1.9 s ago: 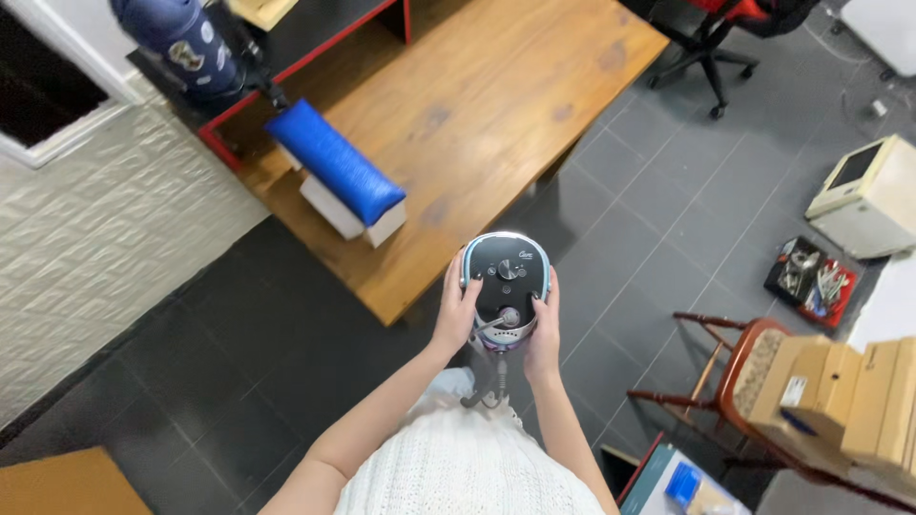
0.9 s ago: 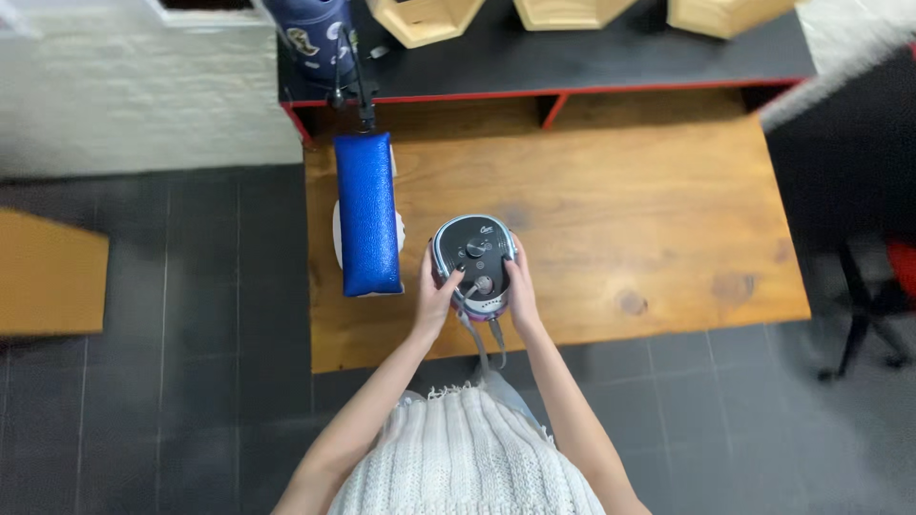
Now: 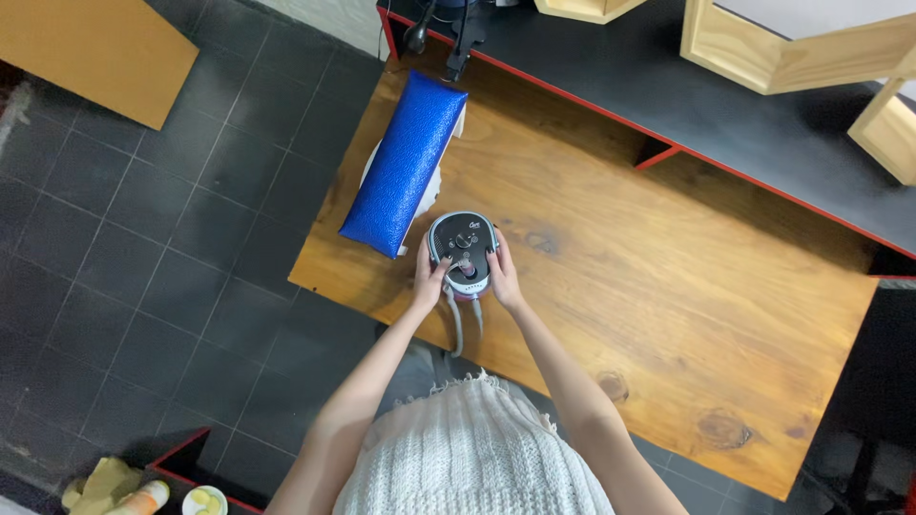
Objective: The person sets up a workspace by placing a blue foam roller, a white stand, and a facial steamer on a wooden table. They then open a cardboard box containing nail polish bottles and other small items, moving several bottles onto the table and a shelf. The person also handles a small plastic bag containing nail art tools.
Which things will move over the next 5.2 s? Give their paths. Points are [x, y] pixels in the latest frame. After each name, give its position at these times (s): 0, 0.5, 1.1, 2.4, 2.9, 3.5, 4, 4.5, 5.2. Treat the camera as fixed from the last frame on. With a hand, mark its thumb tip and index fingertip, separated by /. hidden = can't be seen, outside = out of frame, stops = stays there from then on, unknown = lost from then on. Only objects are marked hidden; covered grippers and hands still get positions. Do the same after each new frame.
nail drill machine with coiled cord: [464, 250] [467, 241] [466, 242] [459, 239] [467, 231] stops
left hand: [451, 256]/[429, 232] [457, 248]/[437, 224] [441, 312]/[439, 304] [446, 308]/[435, 268] [444, 313]/[442, 301] [488, 377]/[473, 369] [465, 495]/[459, 488] outside outside
right hand: [491, 250]/[495, 230] [494, 241]/[499, 219] [505, 289]/[509, 280] [480, 288]/[491, 261] [516, 309]/[517, 299] [533, 431]/[537, 421] outside outside outside

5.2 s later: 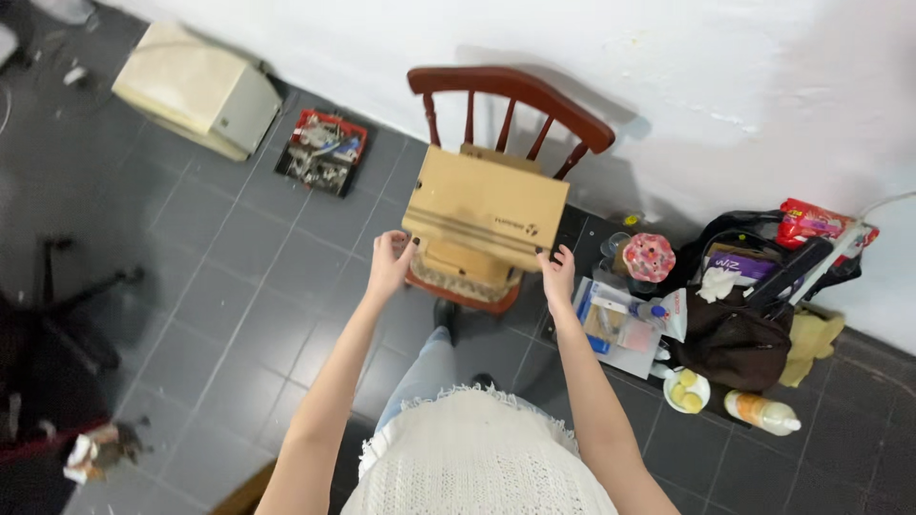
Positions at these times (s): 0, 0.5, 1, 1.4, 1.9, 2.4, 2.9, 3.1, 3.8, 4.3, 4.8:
cardboard shoebox of nail supplies: [484, 209] [491, 245] [489, 260] [491, 260] [485, 257] [433, 274] [383, 358] [372, 415] outside outside outside
left hand: [415, 243]/[405, 238] [449, 205]/[420, 188] [448, 213]/[429, 199] [445, 214]/[428, 198] [426, 222]/[405, 211] [370, 307]/[341, 309] [352, 476]/[337, 496] outside outside outside outside
right hand: [539, 251]/[558, 248] [533, 225]/[566, 232] [530, 230]/[559, 235] [529, 232]/[555, 233] [523, 238]/[549, 234] [455, 243]/[465, 218] [363, 344]/[353, 316] [331, 431]/[314, 404] outside outside outside

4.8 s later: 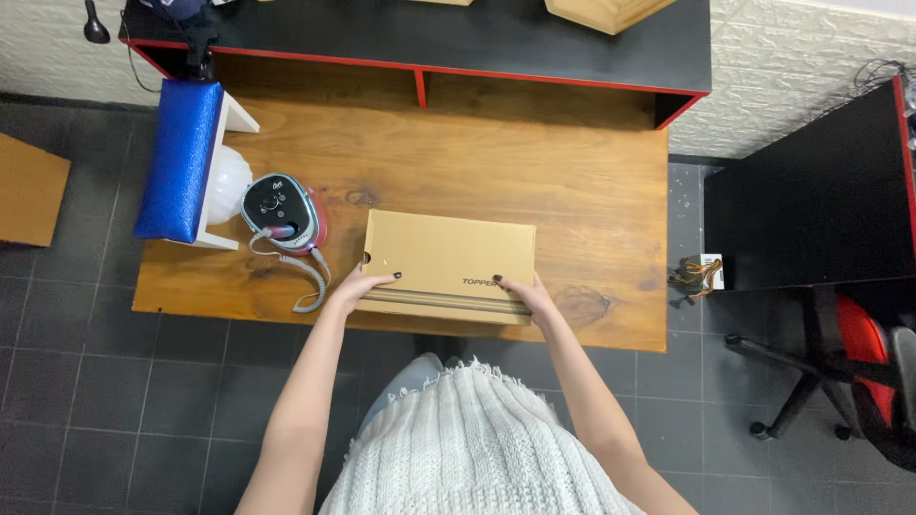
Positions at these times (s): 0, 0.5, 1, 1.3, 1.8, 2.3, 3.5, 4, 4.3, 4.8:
cardboard shoebox of nail supplies: [448, 266] [448, 254] [453, 240] [456, 236] [454, 239] [456, 244] [460, 241] [465, 246] [469, 242] [476, 245]
white-topped stack of small jars: hidden hidden [519, 234] [519, 234] [519, 234] [519, 234] [526, 230] [542, 232] [606, 221] [650, 167]
left hand: [396, 279]/[373, 263] [387, 276]/[360, 251] [351, 181]/[348, 183] [390, 170]/[368, 160] [388, 210]/[371, 181] [380, 252]/[373, 243] [387, 251]/[382, 239] [389, 253]/[384, 240] [390, 256]/[382, 245] [394, 254]/[377, 249]
right hand: [499, 282]/[514, 272] [512, 276]/[536, 256] [576, 209]/[560, 209] [552, 187]/[558, 177] [532, 192]/[549, 180] [530, 267]/[539, 237] [520, 244]/[527, 219] [543, 242]/[553, 224] [597, 221]/[619, 212] [640, 170]/[655, 164]

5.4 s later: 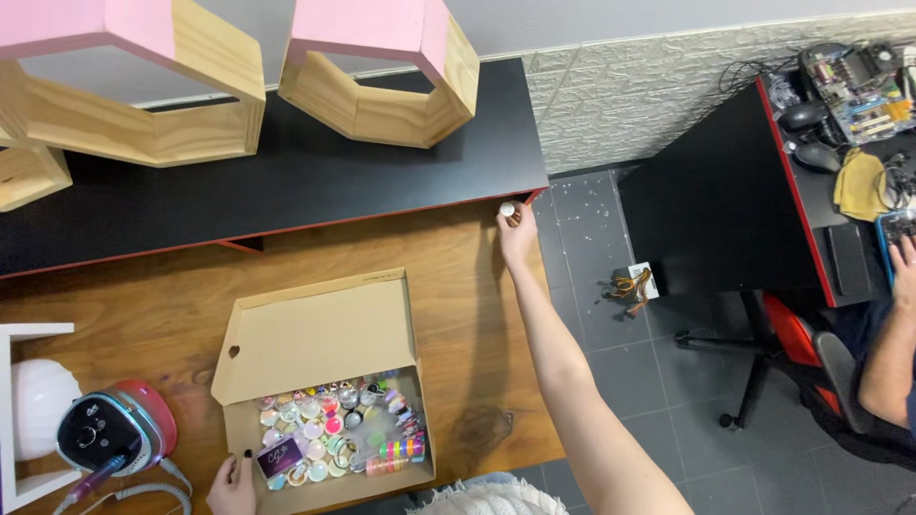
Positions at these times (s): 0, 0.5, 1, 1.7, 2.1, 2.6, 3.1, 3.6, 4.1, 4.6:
cardboard shoebox of nail supplies: [329, 422] [319, 421] [331, 400] [351, 387] stops
white-topped stack of small jars: [507, 212] [498, 210] [484, 201] stops
green-topped stack of small jars: [402, 448] [402, 448] [402, 448] [414, 417] [421, 399] [375, 401] [379, 392] [463, 241] [467, 214] [467, 209]
left hand: [252, 446]/[233, 444] [244, 448]/[232, 448] [252, 427]/[244, 419] [279, 416]/[273, 411] [279, 423]/[262, 412] [354, 429]/[356, 398] [368, 411]/[369, 386] [359, 413]/[365, 396] stops
right hand: [499, 214]/[509, 202] [487, 221]/[507, 204] [404, 331]/[408, 319] [412, 387]/[410, 368] [435, 403]/[423, 395] [399, 413]/[387, 390] [385, 405]/[389, 379] [453, 249]/[472, 235] [464, 224]/[471, 207] [461, 224]/[478, 215]

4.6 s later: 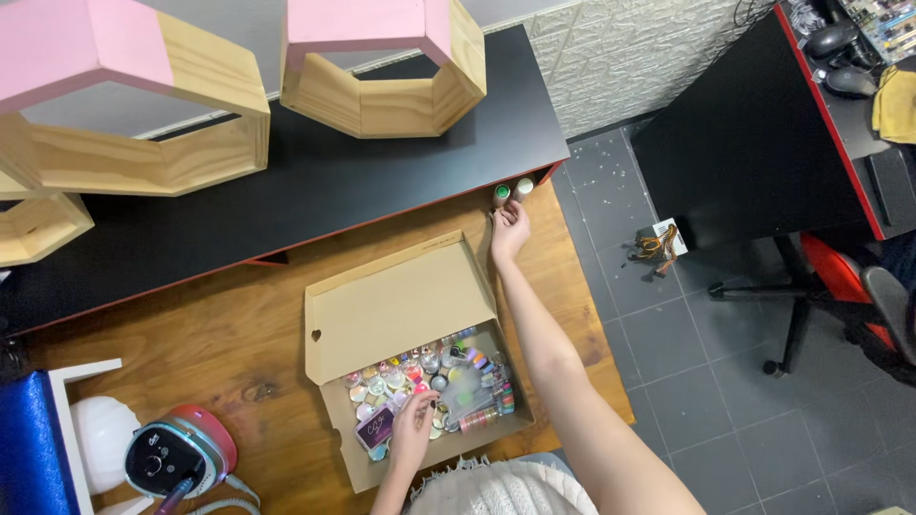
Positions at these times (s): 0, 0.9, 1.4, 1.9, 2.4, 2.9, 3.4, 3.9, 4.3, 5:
small clear plastic bag: [465, 391] [460, 389] [436, 385] [451, 396] [398, 401] [372, 430] [374, 423] [394, 408] [415, 405] [369, 418]
left hand: [427, 413]/[434, 397] [425, 404]/[435, 391] [404, 400]/[406, 394] [417, 412]/[425, 399] [367, 436]/[370, 422] [347, 464]/[348, 452] [359, 460]/[358, 447] [382, 443]/[388, 427] [410, 451]/[410, 423] [356, 470]/[351, 453]
right hand: [495, 211]/[511, 199] [496, 391]/[489, 384] [488, 402]/[477, 389] [472, 390]/[459, 385] [463, 393]/[454, 388] [432, 396]/[426, 395] [441, 401]/[439, 397] [463, 409]/[460, 410] [426, 430]/[426, 426] [474, 421]/[472, 405]

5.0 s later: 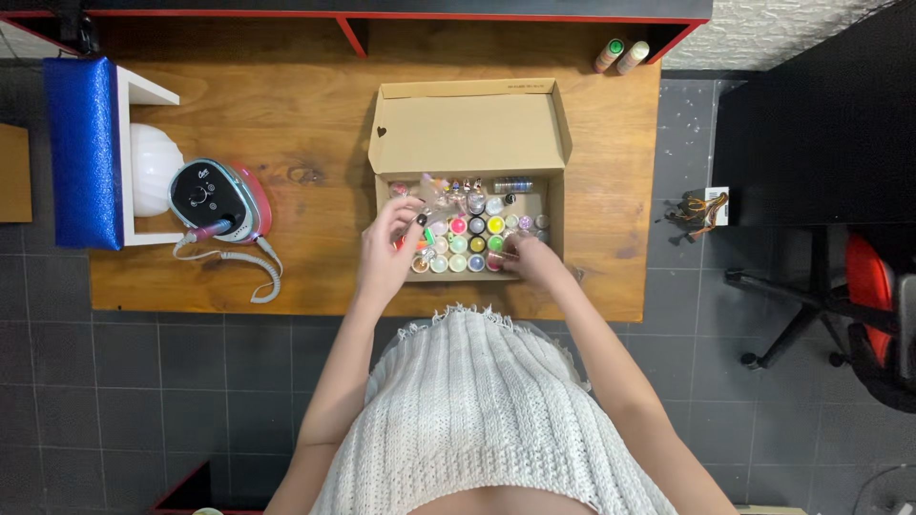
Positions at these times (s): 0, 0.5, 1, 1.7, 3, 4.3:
pink-topped stack of small jars: [504, 257] [498, 250] [485, 228] [487, 212] [590, 70] [596, 38]
small clear plastic bag: [434, 196] [439, 215] [452, 205] [444, 185] [461, 190] [471, 195]
left hand: [419, 224]/[419, 206] [414, 230]/[420, 212] [474, 247]/[473, 215] [456, 213]/[458, 202] [455, 223]/[466, 219] [470, 226]/[478, 213]
right hand: [505, 266]/[507, 252] [509, 257]/[504, 245] [491, 240]/[489, 215] [496, 241]/[495, 201] [571, 86]/[585, 74] [573, 178]/[573, 170]

